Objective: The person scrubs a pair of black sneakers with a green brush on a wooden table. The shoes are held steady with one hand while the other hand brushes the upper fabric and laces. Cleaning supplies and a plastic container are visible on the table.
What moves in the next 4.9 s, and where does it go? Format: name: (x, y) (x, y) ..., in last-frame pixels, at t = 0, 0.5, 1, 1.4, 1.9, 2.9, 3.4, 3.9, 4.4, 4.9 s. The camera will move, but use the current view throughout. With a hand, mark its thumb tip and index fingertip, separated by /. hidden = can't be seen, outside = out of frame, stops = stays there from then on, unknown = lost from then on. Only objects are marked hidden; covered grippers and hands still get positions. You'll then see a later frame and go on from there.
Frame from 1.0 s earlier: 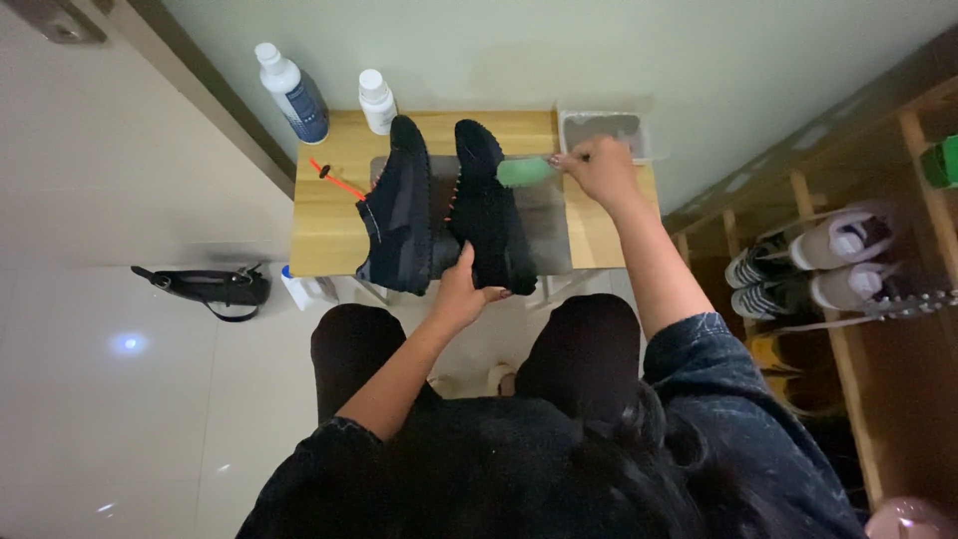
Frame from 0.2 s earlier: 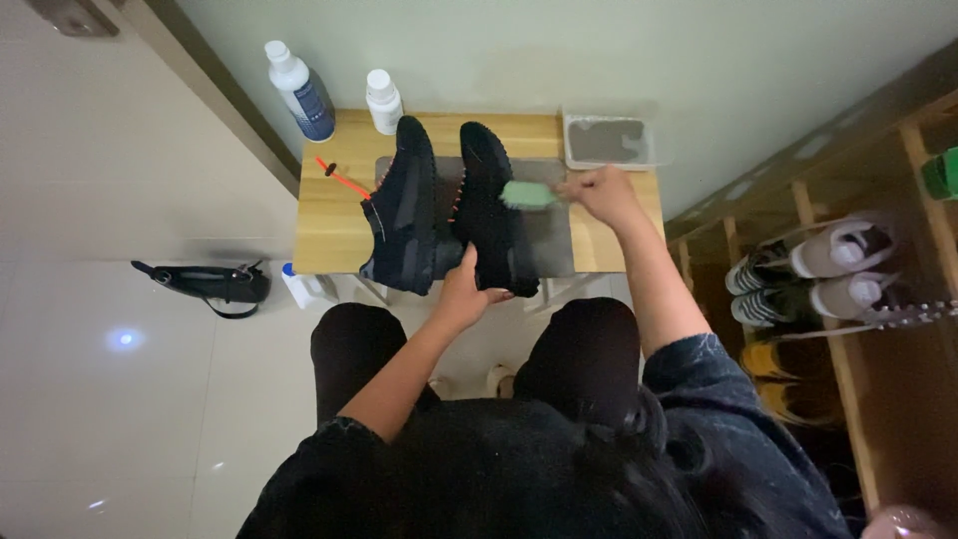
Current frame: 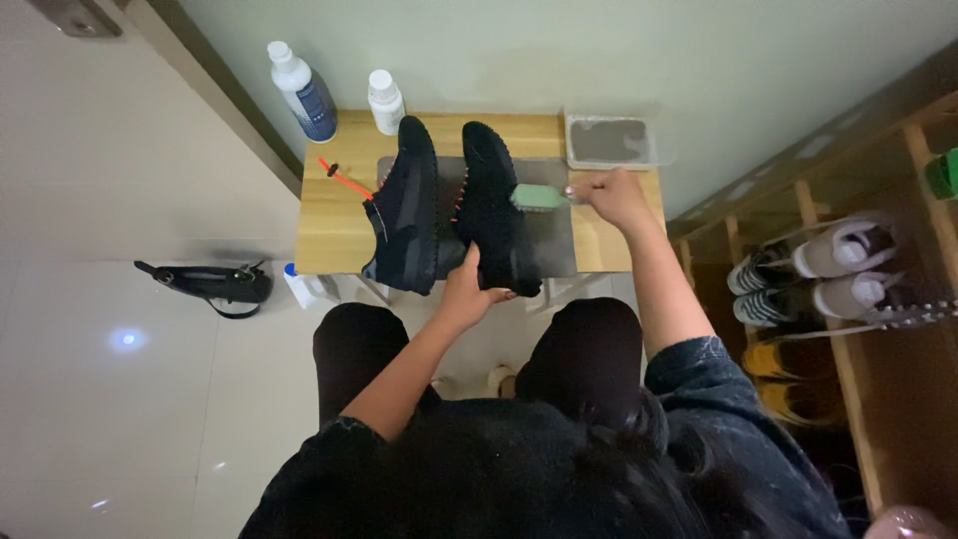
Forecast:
green scrub brush: (546, 196) (549, 206) (555, 219) (574, 228) (547, 248) (538, 238) (532, 231) (530, 207) (527, 199) (528, 182)
black sneaker with orange laces: (493, 208) (492, 207) (492, 202) (495, 201) (470, 197) stops
left hand: (509, 294)/(474, 242) (509, 292)/(474, 243) (512, 291)/(474, 236) (503, 286)/(478, 232) (484, 277)/(459, 229) (480, 278)/(450, 226) stops
right hand: (575, 187)/(579, 199) (574, 206)/(580, 212) (579, 225)/(583, 230) (599, 236)/(603, 243) (576, 252)/(574, 255) (565, 247)/(568, 263) (556, 243)/(559, 252) (556, 214)/(556, 231) (554, 216)/(551, 228) (551, 205)/(543, 218)

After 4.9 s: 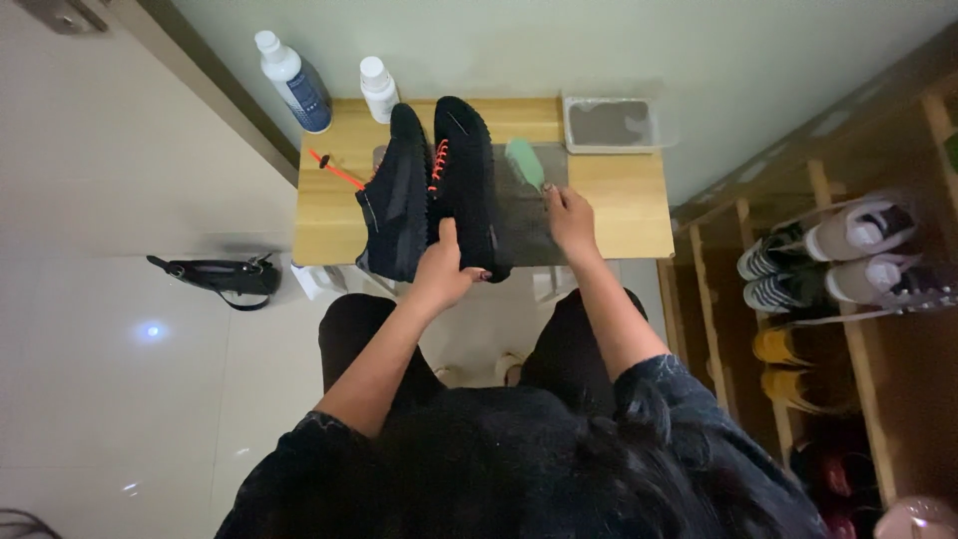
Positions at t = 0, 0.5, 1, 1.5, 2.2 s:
green scrub brush: (530, 168) (522, 144) (496, 108) (484, 102) (498, 134)
right hand: (554, 191)/(547, 205) (544, 165)/(539, 176) (523, 112)/(527, 131) (509, 101)/(515, 122) (525, 141)/(519, 161)

